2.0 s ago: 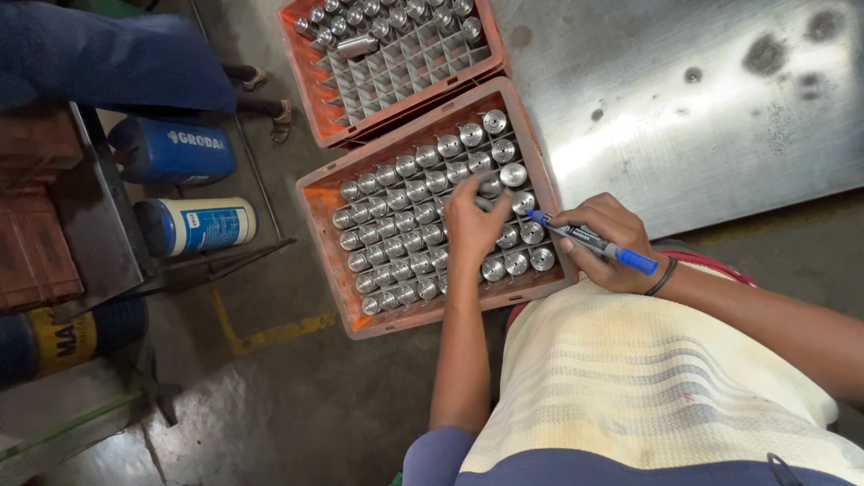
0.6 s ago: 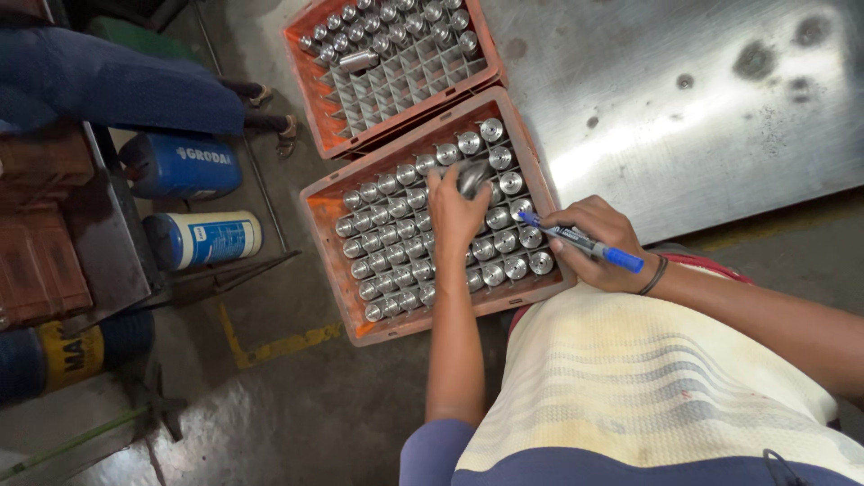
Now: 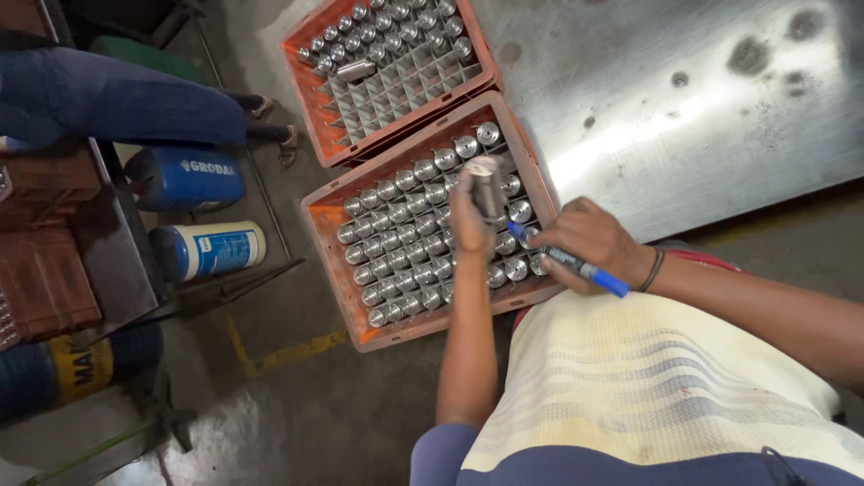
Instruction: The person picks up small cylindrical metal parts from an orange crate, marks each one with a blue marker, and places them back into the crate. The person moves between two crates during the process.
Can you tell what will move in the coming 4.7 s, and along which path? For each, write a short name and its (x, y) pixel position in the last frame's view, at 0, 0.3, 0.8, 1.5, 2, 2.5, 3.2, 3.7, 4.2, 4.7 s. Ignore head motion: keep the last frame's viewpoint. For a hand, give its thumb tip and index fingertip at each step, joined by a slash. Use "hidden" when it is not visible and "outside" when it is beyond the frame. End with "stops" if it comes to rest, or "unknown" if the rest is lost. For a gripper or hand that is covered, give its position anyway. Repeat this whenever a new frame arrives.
blue permanent marker: (568, 261) (585, 245) (584, 242) (567, 247) (573, 245) (580, 239) (563, 260) (574, 241) (593, 232) (581, 253)
cylindrical metal part: (486, 186) (506, 204) (489, 175) (500, 158) stops
cylindrical metal part: (466, 146) (466, 146) (466, 146) (492, 194) (502, 208) (476, 144) (468, 147) stops
cylindrical metal part: (487, 134) (487, 134) (487, 134) (487, 134) (487, 134) (487, 134) (504, 191) (489, 179) (490, 133) (490, 133)
cylindrical metal part: (505, 244) (505, 244) (505, 244) (505, 244) (505, 244) (505, 244) (505, 244) (505, 244) (505, 244) (477, 238)
left hand: (464, 171)/(493, 158) (482, 182)/(510, 176) (506, 185)/(483, 161) (473, 168)/(500, 165) (499, 181)/(501, 165) (495, 139)/(477, 129) (479, 168)/(493, 158) (497, 159)/(494, 149) (487, 218)/(477, 208) (483, 233)/(475, 213)
right hand: (547, 255)/(536, 245) (555, 243)/(549, 228) (557, 239)/(551, 225) (541, 246)/(531, 233) (548, 247)/(539, 229) (554, 239)/(547, 224) (539, 261)/(530, 249) (550, 241)/(543, 225) (563, 229)/(560, 211) (555, 252)/(544, 240)

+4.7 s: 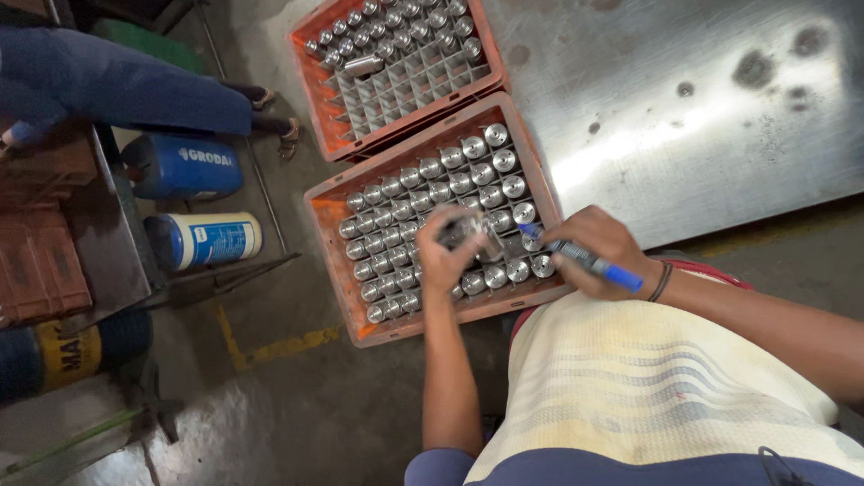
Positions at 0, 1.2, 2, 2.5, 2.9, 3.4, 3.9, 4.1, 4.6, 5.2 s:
blue permanent marker: (582, 257) (592, 248) (587, 257) (607, 247) (599, 244) (566, 273) (583, 262) (585, 270) (602, 241) (573, 278)
cylindrical metal part: (479, 238) hidden hidden hidden (511, 242) stops
cylindrical metal part: (532, 242) (532, 242) (508, 229) (519, 245) (534, 238) stops
cylindrical metal part: (517, 270) (517, 270) (517, 270) (517, 270) (517, 270) (482, 229) (503, 238) (499, 243) (523, 267) (519, 270)
cylindrical metal part: (495, 277) (495, 277) (495, 277) (495, 277) (495, 277) (495, 277) hidden hidden hidden (490, 236)
left hand: (485, 233)/(478, 214) (545, 255)/(520, 230) (492, 200)/(502, 190) (526, 255)/(516, 228) (529, 282)/(505, 269) (463, 201)/(486, 195) (498, 209)/(493, 193) (505, 219)/(506, 211) (551, 276)/(526, 254) (468, 207)/(491, 201)
right hand: (556, 255)/(546, 243) (564, 247)/(560, 229) (559, 257)/(552, 242) (574, 242)/(569, 228) (568, 243)/(564, 228) (546, 275)/(534, 265) (555, 263)/(546, 250) (557, 272)/(546, 261) (571, 241)/(565, 226) (550, 278)/(538, 269)

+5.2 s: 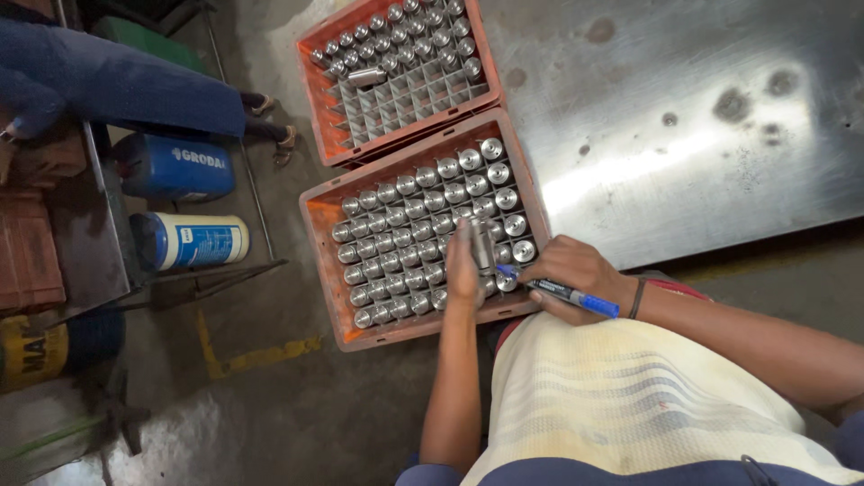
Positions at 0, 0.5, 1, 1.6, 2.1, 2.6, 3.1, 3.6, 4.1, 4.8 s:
blue permanent marker: (559, 290) (568, 278) (611, 246) (567, 185) hidden hidden hidden (184, 217) (31, 231) (321, 390)
faded orange crate full of metal parts: (428, 235) (428, 235) (428, 235) (454, 227) (481, 226) (390, 247) (312, 263) (127, 268) outside outside
cylindrical metal part: (477, 185) (477, 185) (477, 185) (499, 171) hidden hidden hidden hidden hidden hidden
cylindrical metal part: (498, 173) (498, 173) (498, 173) (523, 157) hidden hidden hidden hidden hidden hidden
cylindrical metal part: (470, 159) (470, 159) (470, 159) (486, 148) hidden hidden hidden hidden hidden hidden
cylindrical metal part: (491, 149) (491, 149) (491, 149) (514, 133) hidden hidden hidden hidden hidden hidden
cylindrical metal part: (502, 252) (502, 252) (502, 252) (519, 241) hidden hidden hidden hidden hidden hidden
cylindrical metal part: (481, 247) (492, 249) (488, 287) (503, 275) hidden hidden hidden hidden hidden hidden
left hand: (460, 219)/(482, 214) (491, 219)/(485, 211) (501, 280)/(502, 263) (357, 255)/(335, 245) (418, 260)/(402, 247) (340, 266)/(352, 232) (284, 259)/(302, 246) (132, 280)/(146, 278) (48, 284)/(77, 280) (264, 314)/(272, 308)
right hand: (537, 290)/(526, 280) (541, 281)/(532, 268) (580, 245)/(574, 231) (531, 184)/(546, 159) (519, 204)/(542, 191) (421, 232)/(438, 215) (355, 203)/(372, 186) (162, 217)/(178, 200) (17, 243)/(11, 224) (309, 364)/(325, 360)

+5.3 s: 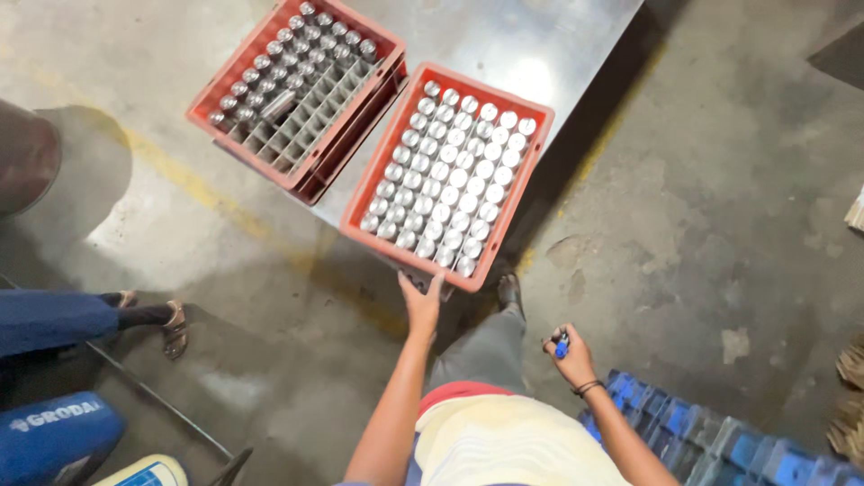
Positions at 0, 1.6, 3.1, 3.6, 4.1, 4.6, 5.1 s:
blue permanent marker: (562, 346) outside (530, 71) (560, 80) outside outside outside
bright orange crate full of metal parts: (448, 175) (448, 175) (466, 186) (480, 191) (540, 77) outside outside
cylindrical metal part: hidden hidden (461, 294) (478, 299) (543, 181) (579, 86) (573, 87)
cylindrical metal part: hidden hidden (473, 265) (492, 270) (554, 153) (592, 57) (587, 59)
cylindrical metal part: hidden hidden (448, 250) (468, 253) (532, 137) (570, 45) (565, 46)
left hand: (444, 260)/(396, 249) (481, 3)/(473, 4) (368, 249)/(374, 246) (387, 257)/(395, 257) (458, 148)/(472, 154) (491, 57)/(510, 78) (492, 57)/(504, 69)
right hand: (526, 317)/(541, 312) outside (506, 99)/(506, 85) (544, 109)/(540, 97) (587, 3)/outside outside outside

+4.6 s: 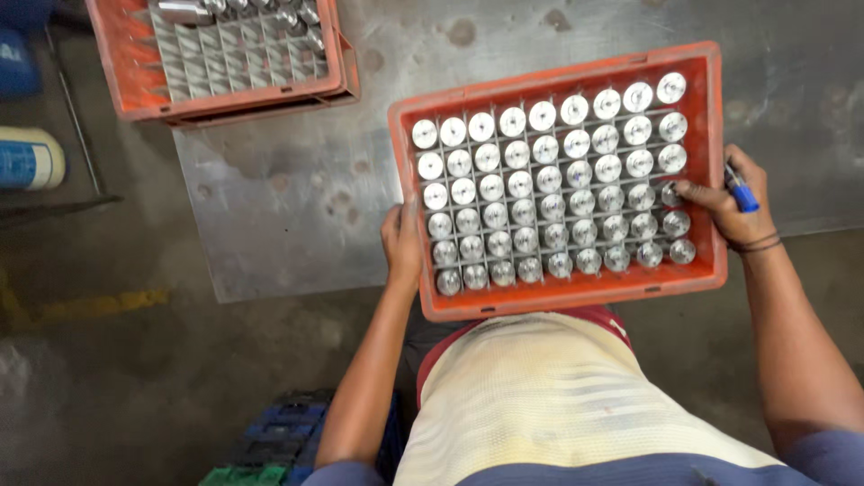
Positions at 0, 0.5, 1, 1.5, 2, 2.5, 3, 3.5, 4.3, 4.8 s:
blue permanent marker: (737, 186) (741, 179) (786, 191) (719, 265) (598, 335) (589, 344) (612, 304) (583, 331) (612, 307) (588, 331)
cylindrical metal part: (450, 281) (448, 274) (446, 276) (466, 272) (487, 269) (496, 272) hidden hidden hidden hidden
cylindrical metal part: (475, 277) (476, 270) (474, 272) (474, 272) (474, 272) (474, 272) (474, 272) (481, 250) (462, 251) (471, 271)
cylindrical metal part: (471, 248) (473, 241) (472, 243) (472, 243) (472, 243) (472, 243) (472, 243) hidden hidden (482, 231)
left hand: (407, 180)/(418, 207) (411, 178)/(426, 191) (420, 236)/(410, 233) (437, 265)/(415, 239) (459, 248)/(483, 240) (480, 253)/(482, 233) (463, 260)/(439, 231) (458, 230)/(481, 221) (471, 251)/(451, 225) (474, 228)/(476, 204)
right hand: (661, 174)/(682, 154) (668, 164)/(702, 153) (744, 185)/(757, 169) (697, 258)/(693, 238) (564, 329)/(560, 310) (558, 338)/(550, 317) (575, 291)/(577, 273) (558, 323)/(552, 302) (581, 297)/(577, 276) (565, 318)/(561, 301)

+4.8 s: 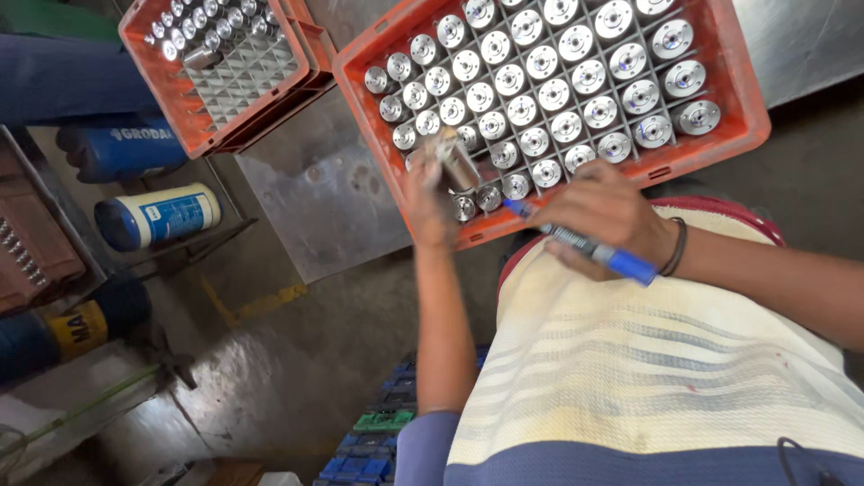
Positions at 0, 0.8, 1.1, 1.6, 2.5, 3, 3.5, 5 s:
blue permanent marker: (581, 242) (604, 208) (618, 194) (586, 228) (619, 200) (586, 223) (590, 223) (593, 194)
cylindrical metal part: hidden hidden (486, 163) (511, 158) hidden hidden hidden hidden
cylindrical metal part: hidden hidden hidden hidden (475, 135) (500, 161) (498, 159) (465, 146)
left hand: (449, 164)/(455, 139) (480, 170)/(463, 157) (518, 166)/(485, 149) (489, 140)/(510, 129) (505, 136)/(473, 121) (472, 137)/(505, 129) (492, 134)/(487, 125) (482, 151)/(460, 135)
right hand: (554, 233)/(542, 215) (569, 210)/(561, 189) (584, 191)/(576, 168) (556, 230)/(546, 212) (585, 196)/(580, 173) (553, 227)/(543, 209) (561, 219)/(553, 199) (559, 199)/(549, 179)

